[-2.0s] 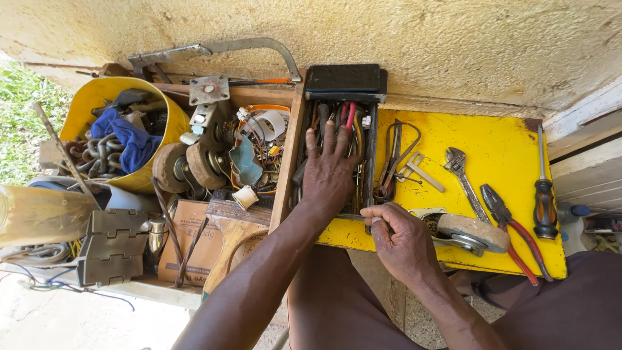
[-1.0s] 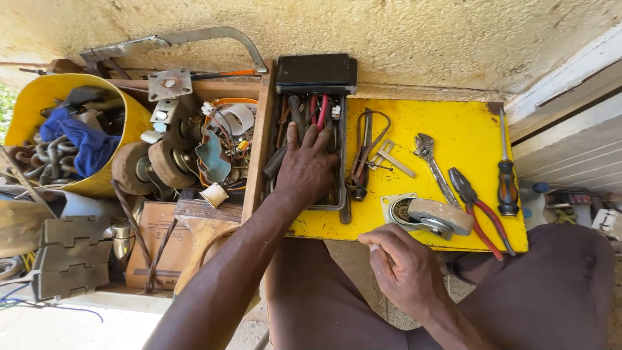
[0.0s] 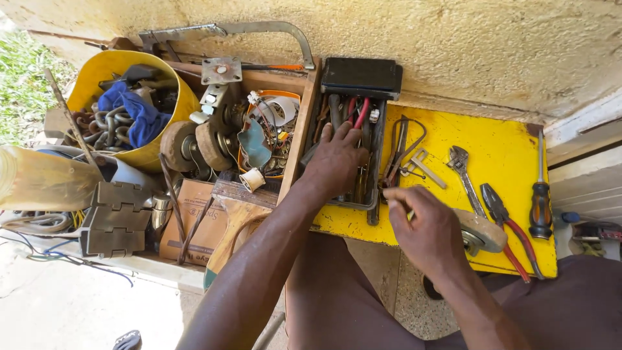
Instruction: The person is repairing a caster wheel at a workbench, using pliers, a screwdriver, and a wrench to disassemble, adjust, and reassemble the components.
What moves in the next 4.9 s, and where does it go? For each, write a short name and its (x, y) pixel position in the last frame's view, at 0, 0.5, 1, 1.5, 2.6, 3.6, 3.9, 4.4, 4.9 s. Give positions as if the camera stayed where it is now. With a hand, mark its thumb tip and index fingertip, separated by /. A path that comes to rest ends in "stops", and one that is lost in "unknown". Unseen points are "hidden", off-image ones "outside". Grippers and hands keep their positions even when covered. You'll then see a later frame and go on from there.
left hand: (356, 174)/(362, 162) (342, 149)/(352, 144) (331, 129)/(348, 106) (315, 112)/(325, 81) (325, 118)/(340, 94) (336, 143)/(345, 139) (334, 142)/(349, 130) (315, 137)/(337, 88) (311, 121)/(319, 71)
right hand: (396, 207)/(386, 198) (363, 184)/(363, 179) (348, 177)/(354, 167) (357, 145)/(359, 136) (357, 161)/(382, 194) (361, 173)/(360, 168) (355, 161)/(358, 146) (339, 151)/(346, 167) (333, 140)/(346, 153)

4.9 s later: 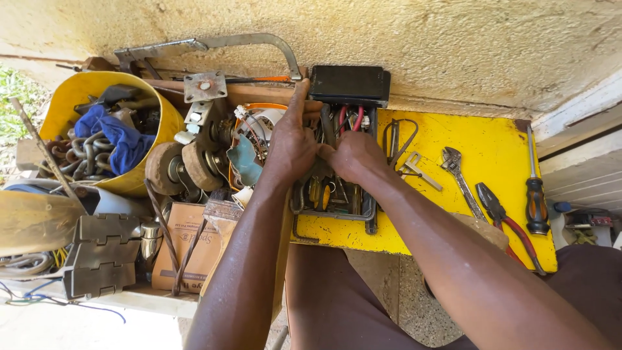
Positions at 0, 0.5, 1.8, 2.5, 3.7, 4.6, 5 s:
caster wheel with metal mounting plate: (483, 230) (483, 230) (483, 230) (483, 230) (483, 230) (493, 251) (502, 238)
rusty open-end wrench: hidden hidden hidden hidden (331, 145) (486, 271) (488, 263)
long thin file with dark gray handle: hidden (317, 198) hidden hidden (397, 184) stops
left hand: (301, 134)/(305, 82) (302, 131)/(325, 95) (305, 129)/(318, 91) (295, 119)/(293, 77) (312, 155)/(310, 168) (477, 240)/(488, 213) (499, 229)/(494, 208)
right hand: (325, 152)/(339, 163) (311, 200)/(317, 195) (339, 163)/(340, 158) (317, 170)/(325, 179) (453, 252)/(447, 241) (498, 288)/(489, 282) (487, 270)/(478, 269)

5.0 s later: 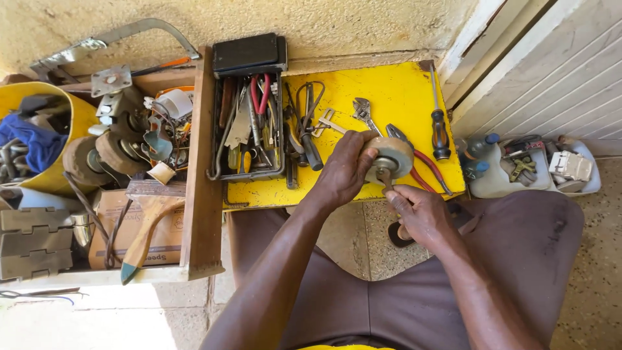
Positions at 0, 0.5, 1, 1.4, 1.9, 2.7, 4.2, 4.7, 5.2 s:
caster wheel with metal mounting plate: (386, 159) (395, 154) (400, 149) (399, 148) (400, 146) (399, 148) (366, 192) (367, 193) (370, 189)
rusty open-end wrench: (390, 189) (394, 180) (397, 177) (437, 150) (427, 150) (433, 142) (398, 206) (398, 209) (396, 192)
left hand: (375, 151)/(375, 135) (384, 135)/(388, 126) (387, 132)/(390, 123) (388, 130)/(392, 123) (388, 129)/(391, 121) (389, 130)/(391, 121) (356, 191)/(363, 194) (356, 190)/(364, 193) (353, 196)/(384, 172)
right hand: (388, 195)/(383, 196) (394, 181)/(391, 188) (393, 179)/(391, 180) (431, 154)/(428, 152) (416, 156)/(416, 156) (426, 147)/(425, 142) (406, 207)/(399, 205) (401, 208)/(396, 206) (407, 198)/(394, 193)

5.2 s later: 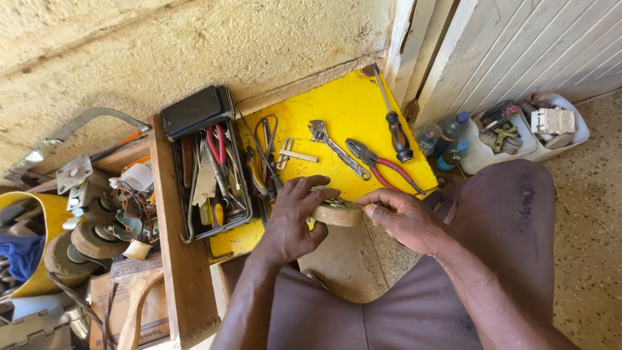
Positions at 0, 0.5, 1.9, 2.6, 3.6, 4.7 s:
caster wheel with metal mounting plate: (335, 210) (339, 206) (321, 217) (343, 208) (347, 204) (332, 219)
rusty open-end wrench: (362, 206) (368, 179) (305, 172) (313, 184) (319, 179) (319, 168)
left hand: (316, 224)/(337, 194) (336, 214)/(337, 184) (327, 210)/(303, 204) (324, 194)/(309, 178) (322, 186)/(318, 172) (317, 199)/(317, 170)
right hand: (372, 210)/(360, 207) (368, 165)/(364, 165) (318, 236)/(320, 182) (358, 201)/(333, 190) (361, 197)/(339, 188) (326, 234)/(332, 185)

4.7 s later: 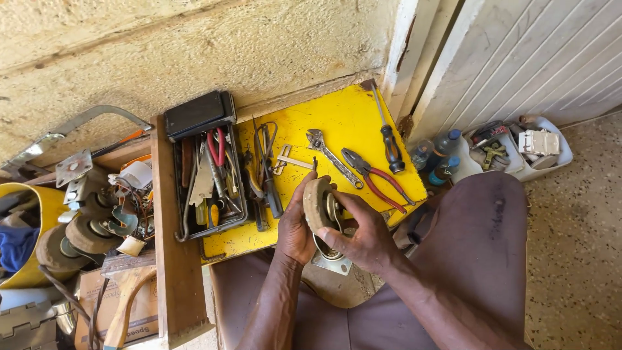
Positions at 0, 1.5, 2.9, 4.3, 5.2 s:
caster wheel with metal mounting plate: (326, 220) (326, 224) (327, 178) (329, 173) (329, 173)
rusty open-end wrench: (315, 171) (313, 181) (303, 153) (304, 143) (304, 143)
left hand: (312, 200)/(313, 173) (301, 220)/(302, 190) (311, 206)/(290, 176) (231, 200)/(248, 187) (210, 186)/(212, 177)
right hand: (319, 233)/(327, 187) (322, 232)/(329, 204) (334, 186)/(327, 161) (361, 168)/(360, 159) (249, 204)/(236, 199)

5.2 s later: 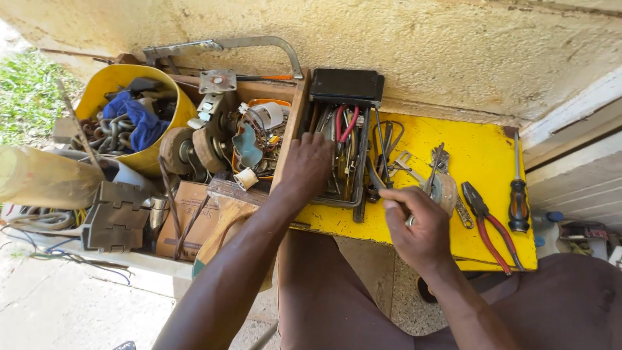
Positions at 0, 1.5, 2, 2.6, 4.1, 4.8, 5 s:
left hand: (323, 161)/(328, 153) (306, 151)/(317, 137) (301, 143)/(314, 129) (304, 143)/(311, 130) (302, 143)/(313, 137) (303, 145)/(311, 142) (304, 146)/(311, 142)
right hand: (392, 204)/(381, 193) (350, 145)/(340, 144) (351, 165)/(341, 166) (353, 165)/(345, 163) (327, 181)/(339, 166) (380, 143)/(380, 140) (378, 154)/(376, 152)

